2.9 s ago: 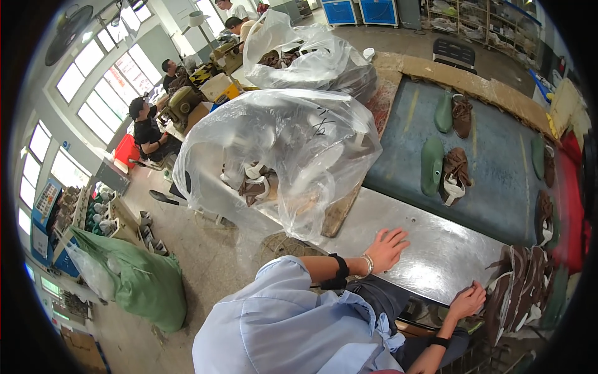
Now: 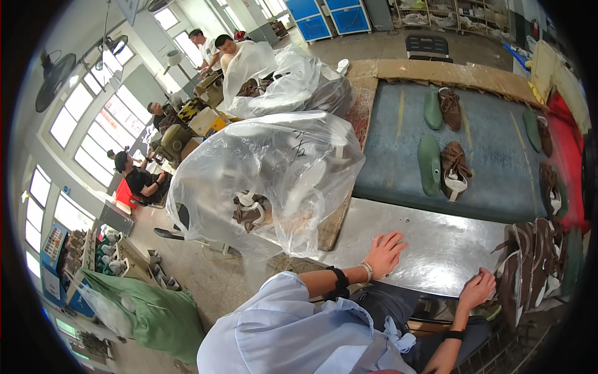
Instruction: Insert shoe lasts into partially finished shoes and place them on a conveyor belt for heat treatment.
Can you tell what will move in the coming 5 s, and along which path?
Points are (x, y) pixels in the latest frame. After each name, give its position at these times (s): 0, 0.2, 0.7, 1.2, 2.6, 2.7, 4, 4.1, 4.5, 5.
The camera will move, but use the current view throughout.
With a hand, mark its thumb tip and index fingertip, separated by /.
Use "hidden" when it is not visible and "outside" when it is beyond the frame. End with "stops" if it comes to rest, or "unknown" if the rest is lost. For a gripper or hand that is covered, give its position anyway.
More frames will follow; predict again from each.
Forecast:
left hand: (395, 256)/(405, 243) (396, 256)/(405, 243) (396, 256)/(405, 242) (396, 256)/(405, 243) (397, 254)/(405, 241) (397, 254)/(405, 241) (391, 253)/(402, 242) (388, 247)/(396, 237) (389, 236)/(396, 226) (382, 245)/(392, 230)
right hand: (481, 277)/(483, 272) (482, 276)/(483, 271) (482, 276)/(484, 272) (482, 276)/(483, 272) (482, 273)/(483, 269) (482, 274)/(483, 269) (477, 282)/(479, 273) (474, 282)/(476, 273) outside unknown

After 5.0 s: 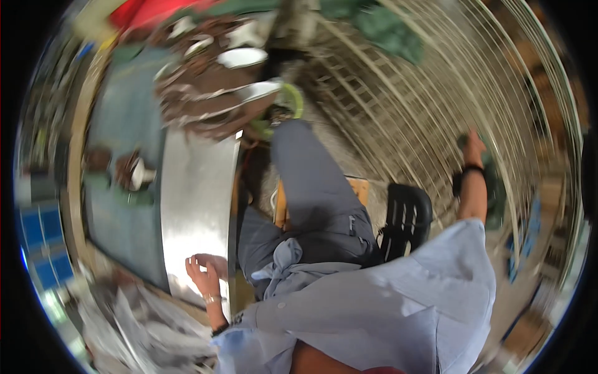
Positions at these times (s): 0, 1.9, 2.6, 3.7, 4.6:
green shoe last: (464, 143) (174, 208) (174, 208) (174, 208) (172, 218)
green shoe last: (409, 47) (457, 41) (405, 96) (176, 277) (167, 261)
left hand: (208, 266)/(192, 259) (198, 257)/(194, 250) (194, 267)/(188, 263) (194, 254)/(189, 252) (201, 252)/(177, 255)
right hand: (464, 132)/(467, 125) (424, 65)/(432, 61) (418, 95)/(413, 101) (201, 250)/(180, 248) (190, 224)/(172, 214)

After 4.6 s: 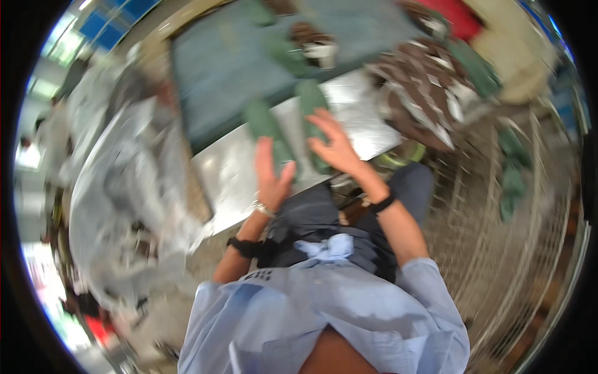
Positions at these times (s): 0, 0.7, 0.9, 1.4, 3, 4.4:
green shoe last: (268, 134) (284, 131) (287, 130) (284, 138) stops
brown lace-up shoe upper: (425, 82) (432, 85) (434, 80) (336, 136) (352, 111) (349, 114)
left hand: (291, 164)/(272, 140) (300, 160)/(284, 134) (302, 159)/(286, 133) (274, 166)/(276, 134) (344, 127)/(346, 127) (100, 114)/(96, 114)
right hand: (317, 141)/(316, 117) (441, 104)/(457, 103) (451, 96)/(460, 94) (384, 127)/(386, 111) (375, 158)/(378, 143) (425, 178)/(425, 173)

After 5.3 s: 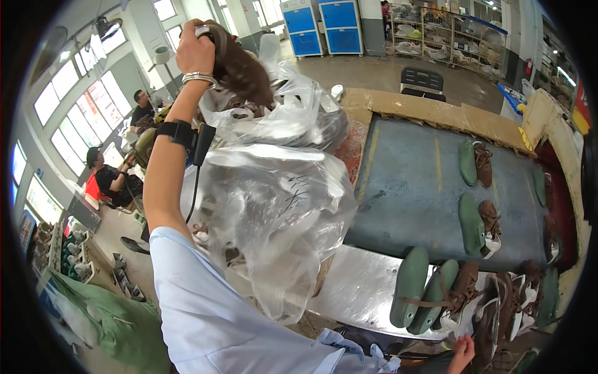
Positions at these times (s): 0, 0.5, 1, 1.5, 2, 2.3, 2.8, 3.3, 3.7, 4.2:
brown lace-up shoe upper: (238, 67) (367, 247) (369, 283) (373, 273) (366, 278) (369, 275) (366, 276) (370, 273) (375, 270) (373, 277)
left hand: (206, 38)/(208, 25) (329, 261)/(331, 260) (343, 292)/(340, 274) (344, 287)/(353, 284) (355, 225)/(354, 231) (358, 291)/(358, 286) (360, 274)/(363, 271) (360, 290)/(375, 280) (354, 284)/(375, 266) (361, 268)/(366, 259)
right hand: (463, 341)/(466, 336) (418, 343)/(416, 334) (369, 322)/(380, 306) (362, 302)/(372, 296) (361, 302)/(368, 300) (360, 301)/(367, 301) (360, 300)/(365, 302) (361, 299)/(365, 302) (364, 298)/(367, 302) (365, 304)/(369, 309)

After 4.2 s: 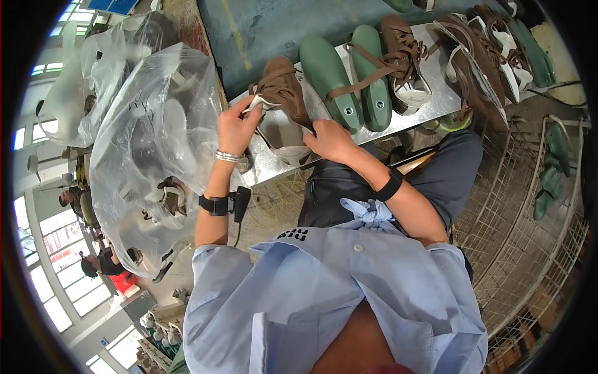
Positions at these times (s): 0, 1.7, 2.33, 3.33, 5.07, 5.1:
green shoe last: (331, 82) (331, 82) (325, 72) (308, 79) (309, 65) (310, 65)
brown lace-up shoe upper: (283, 106) (284, 106) (289, 92) (271, 87) hidden hidden
left hand: (259, 108)/(257, 96) (298, 161)/(279, 140) (318, 125)/(313, 115) (328, 117)/(295, 97) (319, 96)/(298, 91) (318, 96)/(296, 91)
right hand: (303, 137)/(315, 138) (405, 116)/(393, 91) (337, 121)/(340, 89) (421, 70)/(420, 52) (348, 117)/(352, 104) (348, 117)/(352, 104)

